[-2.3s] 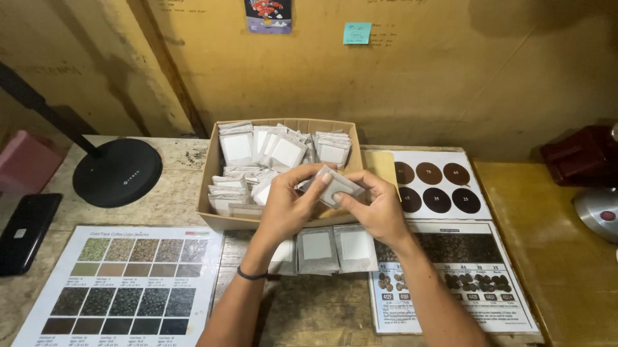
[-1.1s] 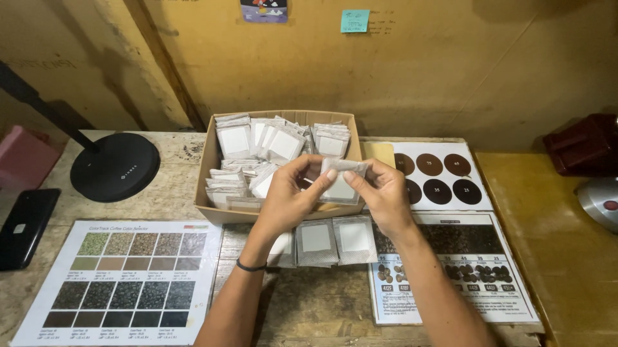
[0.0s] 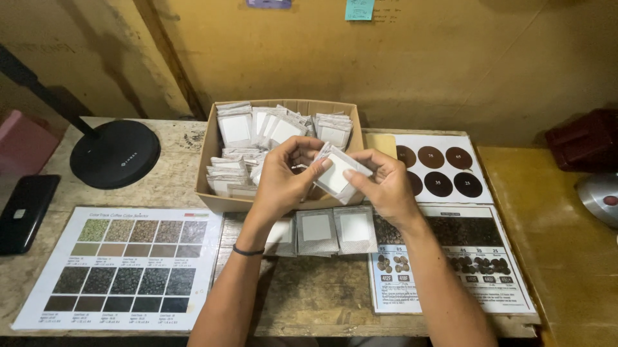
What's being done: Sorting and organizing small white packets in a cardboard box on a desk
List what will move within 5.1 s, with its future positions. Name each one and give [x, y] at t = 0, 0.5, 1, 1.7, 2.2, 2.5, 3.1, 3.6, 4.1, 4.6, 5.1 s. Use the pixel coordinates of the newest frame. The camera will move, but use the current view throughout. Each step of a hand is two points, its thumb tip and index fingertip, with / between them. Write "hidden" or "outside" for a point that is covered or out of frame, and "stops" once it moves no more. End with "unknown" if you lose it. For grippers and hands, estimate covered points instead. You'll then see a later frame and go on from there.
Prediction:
white drip coffee packet: [339, 173] [330, 165] [280, 220] [272, 234] [278, 234] stops
white drip coffee packet: [332, 134] [332, 134] [332, 134] [332, 134] [332, 134] [332, 134] [332, 134] [332, 134] [332, 137] [328, 139] [327, 161]
left hand: [329, 160]/[320, 143] [321, 165]/[317, 159] [273, 220]/[253, 213] [269, 231]/[258, 233] [282, 234]/[280, 228] [303, 211]/[290, 224] [321, 165]/[309, 171] [324, 176]/[311, 173] [326, 178]/[311, 176] [324, 146]/[295, 111] [315, 149]/[317, 148]
right hand: [341, 176]/[343, 158] [341, 169]/[352, 157] [317, 190]/[321, 187] [299, 214]/[296, 212] [298, 215]/[300, 214] [306, 199]/[312, 207] [334, 173]/[349, 185] [343, 136]/[343, 124] [341, 142]/[342, 136] [337, 142]/[346, 134] [323, 167]/[328, 151]

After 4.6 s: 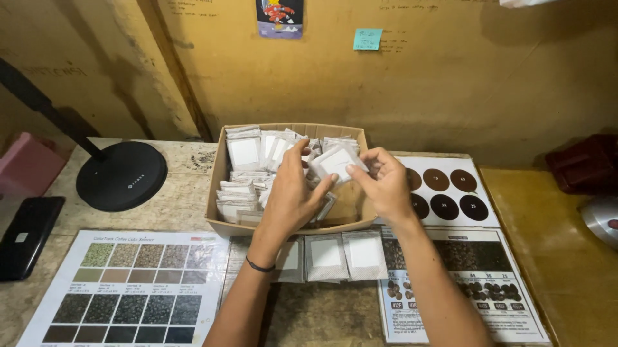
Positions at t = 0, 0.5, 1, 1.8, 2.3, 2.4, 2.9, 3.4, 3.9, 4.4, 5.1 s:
white drip coffee packet: [337, 165] [337, 187] [341, 192] [340, 199] [335, 192] [334, 191] [338, 186] [278, 267] [280, 262] [280, 263] [286, 261]
left hand: [336, 174]/[306, 139] [327, 178]/[328, 176] [330, 182]/[329, 179] [332, 191]/[330, 189] [327, 185]/[317, 195] [325, 183]/[318, 192] [324, 191]/[320, 180] [267, 268]/[271, 261] [260, 265]/[271, 262] [286, 271]/[276, 261] [300, 266]/[300, 257]
right hand: [347, 169]/[356, 161] [334, 194]/[339, 178] [333, 198]/[338, 187] [344, 190]/[346, 187] [330, 197]/[335, 191] [332, 195]/[338, 190] [333, 195]/[344, 191] [320, 236]/[313, 233] [313, 235]/[305, 234] [314, 235]/[306, 232] [318, 231]/[313, 229]

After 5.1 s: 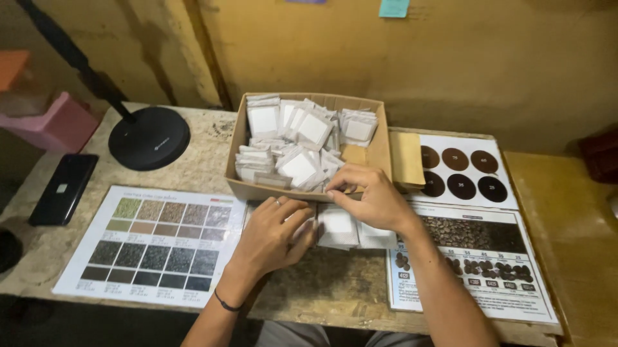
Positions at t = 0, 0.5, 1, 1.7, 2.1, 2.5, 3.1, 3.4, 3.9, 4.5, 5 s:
white drip coffee packet: [298, 167] [298, 167] [301, 163] [341, 158] [347, 151] [350, 158] [349, 164] [351, 160] [352, 162] [299, 196] [289, 222]
left hand: [312, 226]/[313, 218] [304, 151]/[303, 139] [305, 176]/[295, 151] [330, 142]/[324, 139] [343, 166]/[333, 149] [347, 155]/[348, 140] [344, 158]/[349, 149] [343, 159]/[346, 149] [344, 161]/[344, 152] [294, 198]/[290, 192] [288, 224]/[276, 215]
right hand: [331, 194]/[327, 192] [362, 150]/[368, 169] [356, 152]/[369, 171] [341, 173]/[353, 162] [353, 161]/[369, 118] [342, 169]/[349, 158] [346, 171]/[354, 158] [350, 160]/[356, 156] [360, 152]/[361, 150] [339, 171]/[339, 160] [339, 169]/[338, 164]

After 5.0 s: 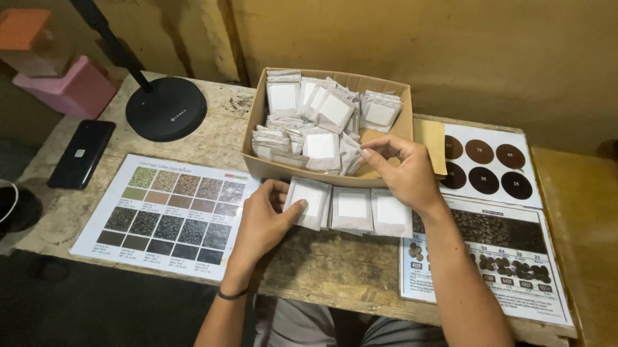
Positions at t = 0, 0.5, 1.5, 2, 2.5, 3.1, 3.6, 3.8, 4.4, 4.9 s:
white drip coffee packet: [306, 201] [278, 198] [260, 198] [276, 193] stops
white drip coffee packet: [290, 160] [290, 160] [290, 160] [293, 154] [296, 148] [358, 141] [355, 145] [356, 149] [356, 142] [361, 142]
left hand: [303, 204]/[291, 194] [270, 197]/[260, 192] [281, 206]/[274, 196] [292, 165]/[287, 152] [297, 159]/[304, 159] [348, 134]/[348, 132] [359, 148]/[353, 139] [357, 152]/[350, 131] [355, 155]/[350, 133] [357, 159]/[352, 136]
right hand: [362, 151]/[361, 146] [360, 152]/[357, 146] [347, 168]/[345, 161] [351, 166]/[347, 160] [352, 167]/[350, 163] [363, 143]/[358, 146] [367, 140]/[367, 139] [365, 144]/[368, 140] [359, 149]/[365, 146] [357, 154]/[360, 140]

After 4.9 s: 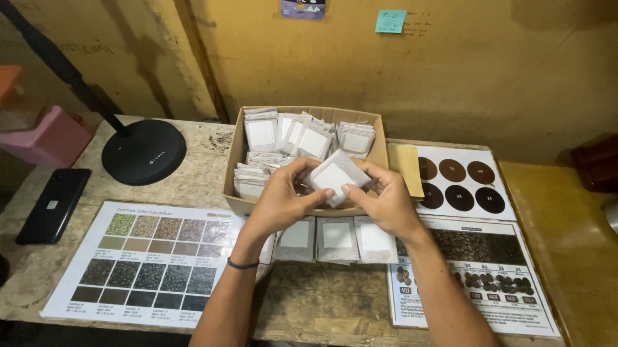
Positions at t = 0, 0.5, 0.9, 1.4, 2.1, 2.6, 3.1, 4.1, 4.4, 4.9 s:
white drip coffee packet: [337, 178] [325, 177] [333, 185] [328, 181] [247, 239] [257, 235] [262, 233] [247, 235] stops
white drip coffee packet: [296, 191] [296, 191] [296, 191] [296, 191] [296, 191] [296, 191] [296, 191] [327, 180] [333, 174] [343, 166]
left hand: [335, 195]/[329, 172] [336, 189]/[326, 176] [333, 187]/[329, 178] [328, 182]/[324, 177] [240, 244]/[225, 228] [251, 242]/[244, 230] [267, 249]/[260, 236] [326, 197]/[304, 170] [331, 183]/[324, 171] [336, 173]/[332, 159]
right hand: [335, 190]/[336, 176] [342, 179]/[342, 175] [341, 180]/[340, 174] [334, 187]/[338, 176] [296, 200]/[293, 197] [298, 203]/[293, 203] [313, 202]/[322, 205] [349, 173]/[346, 174] [351, 169]/[353, 159] [349, 173]/[349, 163]

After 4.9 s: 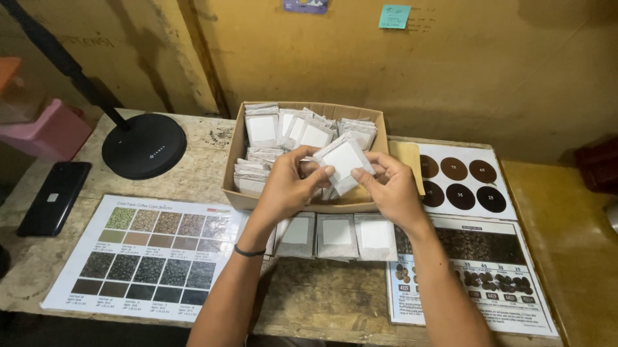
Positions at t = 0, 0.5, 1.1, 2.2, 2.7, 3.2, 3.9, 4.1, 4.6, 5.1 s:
white drip coffee packet: [344, 164] [352, 173] [347, 173] [239, 240] [246, 243] [270, 238] stops
white drip coffee packet: [314, 137] [314, 137] [314, 137] [314, 137] [314, 137] [314, 137] [314, 140] [315, 142] [335, 164] [339, 168]
left hand: [337, 171]/[333, 156] [338, 167]/[339, 167] [338, 173]/[338, 163] [245, 231]/[234, 227] [251, 236]/[254, 232] [281, 218]/[277, 215] [311, 156]/[296, 151] [309, 152]/[298, 148] [324, 155]/[325, 145] [338, 167]/[337, 157]
right hand: [350, 171]/[350, 161] [339, 172]/[346, 179] [344, 175]/[353, 177] [336, 179]/[337, 183] [339, 181]/[340, 183] [342, 179]/[340, 182] [343, 182]/[343, 182] [343, 182]/[343, 182] [359, 166]/[368, 136] [353, 166]/[355, 169]

